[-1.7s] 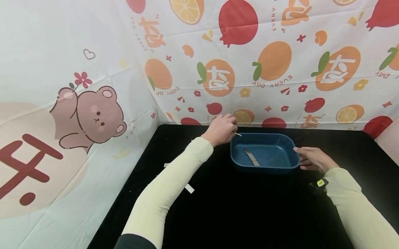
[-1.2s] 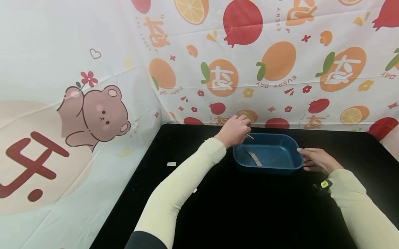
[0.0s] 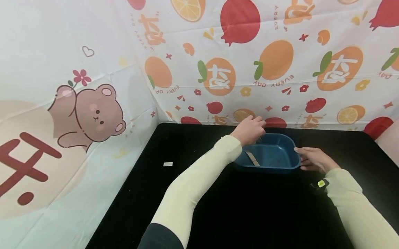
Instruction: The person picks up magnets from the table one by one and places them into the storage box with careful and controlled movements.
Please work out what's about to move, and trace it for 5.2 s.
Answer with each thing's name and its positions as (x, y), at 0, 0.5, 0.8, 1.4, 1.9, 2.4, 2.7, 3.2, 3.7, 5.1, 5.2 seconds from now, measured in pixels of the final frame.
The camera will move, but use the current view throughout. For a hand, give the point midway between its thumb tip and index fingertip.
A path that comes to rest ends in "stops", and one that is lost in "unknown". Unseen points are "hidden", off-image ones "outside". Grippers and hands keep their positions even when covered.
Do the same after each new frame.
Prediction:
small silver rectangular magnet: (259, 140) (259, 144) (258, 145) (259, 146) (258, 148) (259, 151) (259, 152) (260, 154) (255, 153) stops
left hand: (252, 136) (252, 139) (251, 140) (251, 142) (251, 144) (249, 145) (250, 145) (249, 145) (248, 143) (236, 138) (233, 138)

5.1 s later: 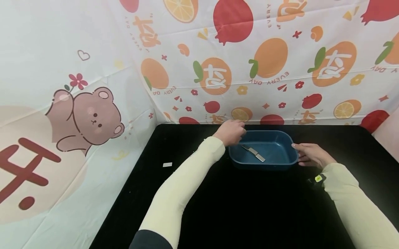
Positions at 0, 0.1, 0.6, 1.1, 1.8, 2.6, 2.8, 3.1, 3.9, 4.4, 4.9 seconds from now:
left hand: (233, 137) (231, 137) (221, 136) (207, 139) (181, 146) (157, 158) (154, 159) (154, 163) (153, 167) stops

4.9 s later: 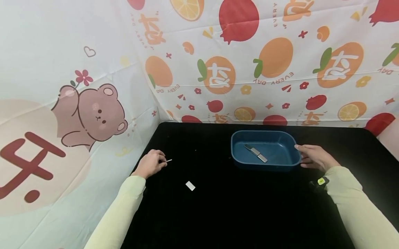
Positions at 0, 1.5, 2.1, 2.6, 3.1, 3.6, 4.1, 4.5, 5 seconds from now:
small silver rectangular magnet: (168, 160) (173, 152) (174, 145) (177, 143) (181, 140) (189, 137) (198, 135) (200, 135) (207, 133)
left hand: (155, 165) (159, 155) (160, 149) (163, 146) (168, 143) (176, 140) (184, 138) (186, 138) (193, 135)

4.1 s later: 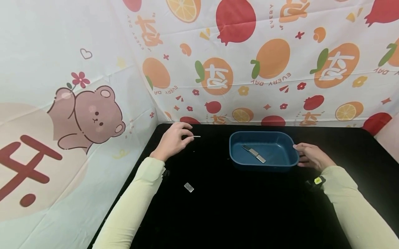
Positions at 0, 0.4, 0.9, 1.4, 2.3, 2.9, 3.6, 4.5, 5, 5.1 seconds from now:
small silver rectangular magnet: (196, 136) (198, 136) (205, 134) (209, 134) (215, 133) (222, 134) (230, 137) (241, 139) (246, 137) (247, 137)
left hand: (182, 139) (184, 139) (191, 137) (195, 136) (201, 134) (209, 134) (218, 137) (229, 138) (234, 136) (235, 137)

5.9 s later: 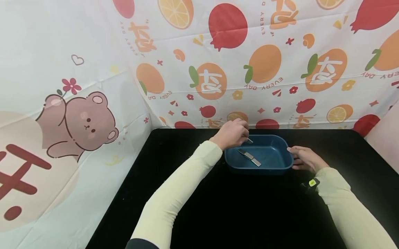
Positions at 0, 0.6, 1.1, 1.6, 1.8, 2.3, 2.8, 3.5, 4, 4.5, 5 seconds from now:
small silver rectangular magnet: (250, 140) (251, 141) (251, 143) (251, 145) (251, 146) (252, 147) (252, 149) (251, 151) hidden hidden hidden
left hand: (238, 140) (239, 140) (240, 142) (241, 144) (241, 144) (242, 146) (242, 147) (242, 149) (242, 148) (235, 146) (229, 144)

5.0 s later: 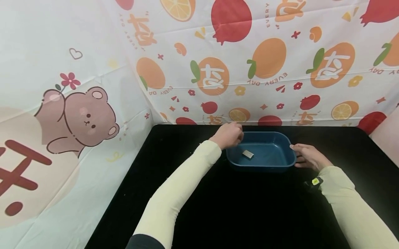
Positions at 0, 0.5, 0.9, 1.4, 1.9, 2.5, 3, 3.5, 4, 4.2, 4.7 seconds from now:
left hand: (231, 141) (228, 143) (221, 145) (213, 148) (195, 150) (184, 163) (178, 168) (177, 175) (174, 187) (174, 188) (172, 190)

